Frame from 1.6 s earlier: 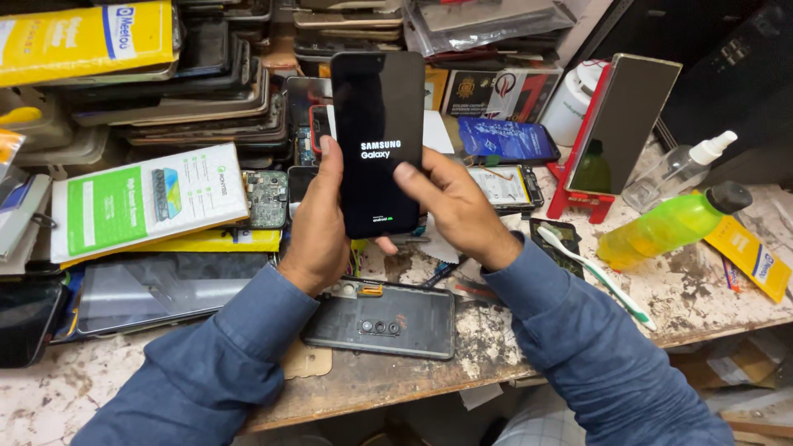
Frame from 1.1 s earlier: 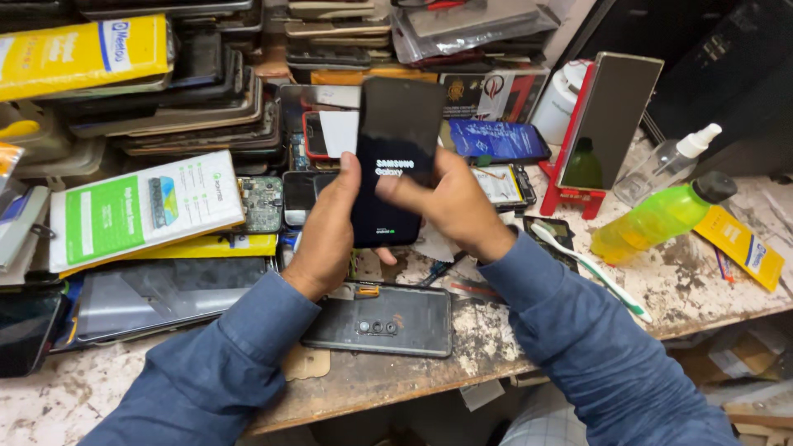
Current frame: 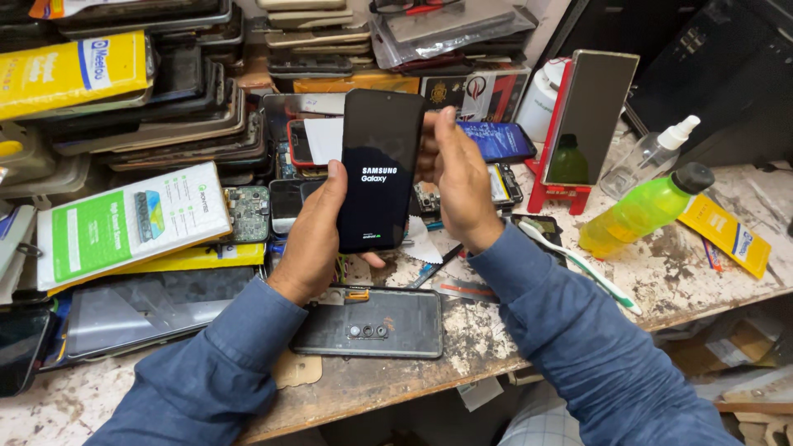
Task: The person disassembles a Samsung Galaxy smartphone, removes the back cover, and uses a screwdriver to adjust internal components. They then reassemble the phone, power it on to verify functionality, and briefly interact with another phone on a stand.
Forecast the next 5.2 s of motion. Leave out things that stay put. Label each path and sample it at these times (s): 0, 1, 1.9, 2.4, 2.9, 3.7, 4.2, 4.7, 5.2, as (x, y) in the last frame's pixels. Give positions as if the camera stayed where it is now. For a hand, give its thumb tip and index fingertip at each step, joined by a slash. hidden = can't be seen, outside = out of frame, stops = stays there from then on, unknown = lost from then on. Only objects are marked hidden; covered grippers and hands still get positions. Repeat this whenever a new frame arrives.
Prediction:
black Samsung Galaxy smartphone: (377, 170) (353, 153) stops
left hand: (332, 162)/(385, 177) (292, 152)/(364, 157) (286, 154)/(360, 152) (286, 154)/(358, 154) (288, 157)/(361, 153) (288, 156)/(358, 152) stops
right hand: (451, 113)/(403, 123) (403, 150)/(383, 150) (374, 181)/(365, 140) (374, 183)/(363, 142) (404, 160)/(373, 151) (399, 157)/(369, 154) (402, 158)/(374, 149) (399, 158)/(371, 153) (398, 160)/(370, 156)

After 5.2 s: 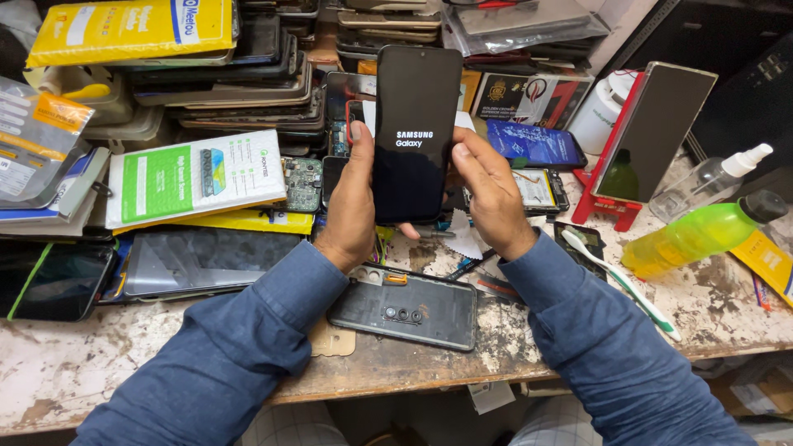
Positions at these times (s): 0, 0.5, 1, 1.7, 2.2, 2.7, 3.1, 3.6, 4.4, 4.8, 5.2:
left hand: (357, 128)/(421, 131) (357, 128)/(424, 135) (357, 128)/(426, 134) (357, 130)/(424, 134) (363, 128)/(421, 136) (421, 158)/(428, 146) (416, 149)/(424, 146) (356, 123)/(417, 137) (351, 123)/(419, 139) (357, 120)/(429, 140) (362, 121)/(437, 146)
right hand: (461, 148)/(432, 141) (459, 149)/(433, 137) (456, 150)/(432, 141) (455, 150)/(433, 143) (456, 151)/(433, 141) (453, 153)/(431, 144) (450, 152)/(428, 148) (449, 154)/(426, 148) (450, 155)/(428, 146) (451, 159)/(433, 148) (450, 175)/(444, 161)

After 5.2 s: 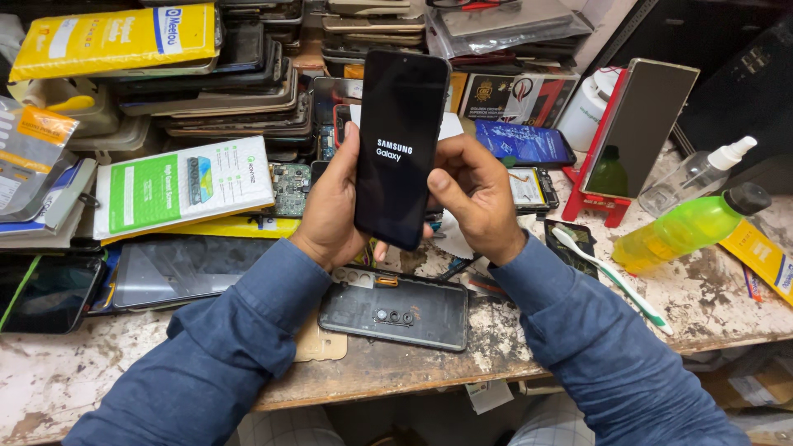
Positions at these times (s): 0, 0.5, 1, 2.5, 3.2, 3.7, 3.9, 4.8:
black Samsung Galaxy smartphone: (399, 149) (400, 152) (400, 155) (397, 138) (398, 159) (400, 167) (400, 170) (392, 133)
left hand: (345, 125)/(421, 147) (346, 127)/(426, 151) (347, 128)/(424, 146) (344, 126)/(403, 138) (353, 130)/(413, 141) (357, 140)/(420, 166) (359, 141)/(412, 151) (340, 126)/(402, 137)
right hand: (435, 175)/(429, 161) (432, 183)/(431, 167) (431, 188)/(431, 173) (437, 162)/(425, 167) (420, 205)/(425, 186) (412, 223)/(422, 195) (411, 230)/(418, 196) (432, 150)/(414, 140)

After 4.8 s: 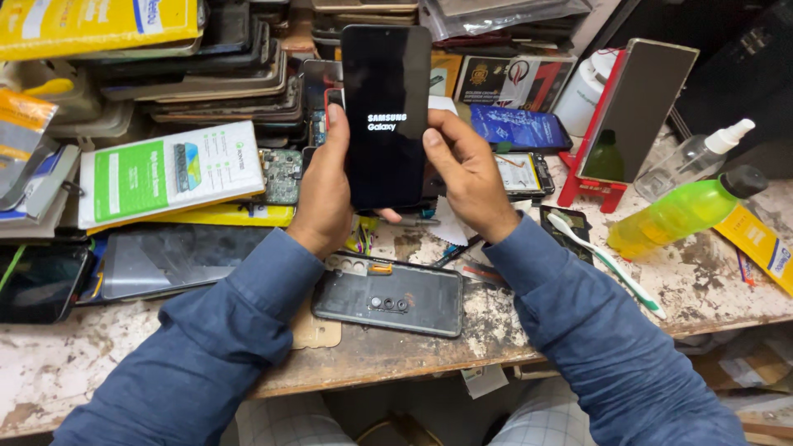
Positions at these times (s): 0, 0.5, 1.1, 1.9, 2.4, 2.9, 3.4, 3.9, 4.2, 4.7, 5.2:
black Samsung Galaxy smartphone: (387, 118) (388, 119) (391, 119) (390, 121) (381, 113) (382, 114) (368, 110) (370, 115) (388, 122) (373, 116) (378, 121)
left hand: (333, 109)/(397, 121) (381, 134)/(397, 133) (390, 166)/(396, 140) (353, 116)/(397, 124) (320, 106)/(390, 110) (321, 99)/(394, 107) (305, 92)/(383, 103) (303, 98)/(379, 97) (329, 100)/(401, 119) (306, 95)/(387, 109) (312, 96)/(389, 111)
right hand: (427, 134)/(409, 125) (426, 136)/(410, 131) (427, 136)/(411, 131) (429, 137)/(413, 131) (422, 149)/(419, 104) (419, 155)/(434, 81) (410, 197)/(386, 152) (399, 215)/(382, 177) (430, 153)/(424, 83) (428, 186)/(402, 130) (426, 169)/(394, 128)

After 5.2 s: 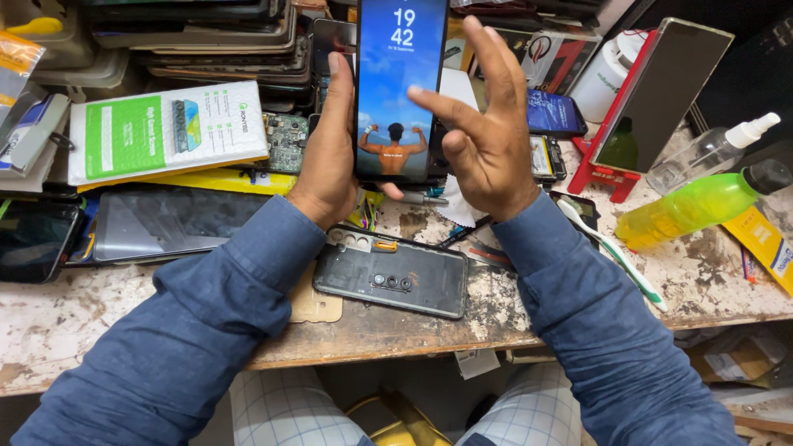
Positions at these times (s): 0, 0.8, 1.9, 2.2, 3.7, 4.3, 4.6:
black Samsung Galaxy smartphone: (399, 84) (402, 80) (430, 103) (419, 93) (415, 88) (436, 111) (440, 125)
left hand: (329, 50)/(410, 76) (336, 54)/(416, 86) (366, 77)/(434, 127) (353, 67)/(423, 98) (346, 64)/(422, 101) (379, 81)/(436, 140) (390, 98)/(438, 166)
right hand: (449, 141)/(415, 94) (408, 154)/(472, 36) (499, 78)/(469, 50) (413, 160)/(434, 66) (411, 160)/(412, 105) (443, 117)/(435, 93) (506, 66)/(463, 75)

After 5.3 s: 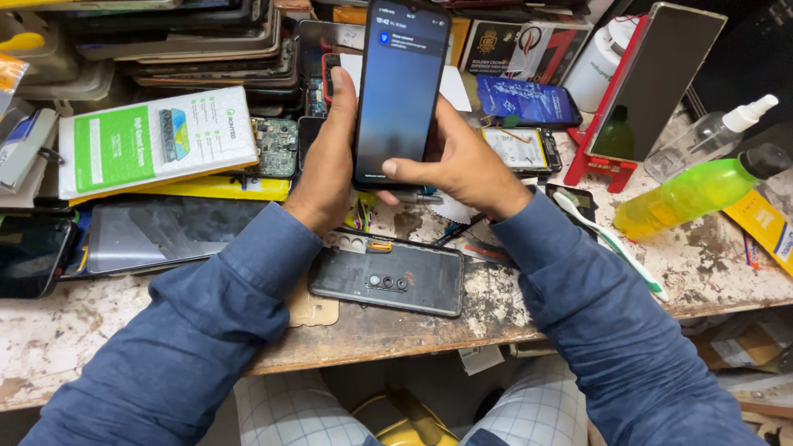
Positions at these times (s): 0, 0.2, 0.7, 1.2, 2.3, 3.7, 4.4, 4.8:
black Samsung Galaxy smartphone: (400, 93) (408, 99) (408, 100) (393, 90) (372, 80) (371, 131) (342, 129) (294, 155)
left hand: (334, 68)/(406, 101) (344, 72)/(415, 110) (344, 74)/(411, 105) (323, 64)/(406, 87) (379, 88)/(345, 71) (312, 72)/(417, 97) (284, 85)/(367, 116) (225, 106)/(331, 136)
right hand: (393, 161)/(396, 95) (423, 106)/(412, 90) (442, 92)/(421, 90) (436, 94)/(411, 95) (399, 152)/(403, 95) (430, 112)/(438, 101) unknown

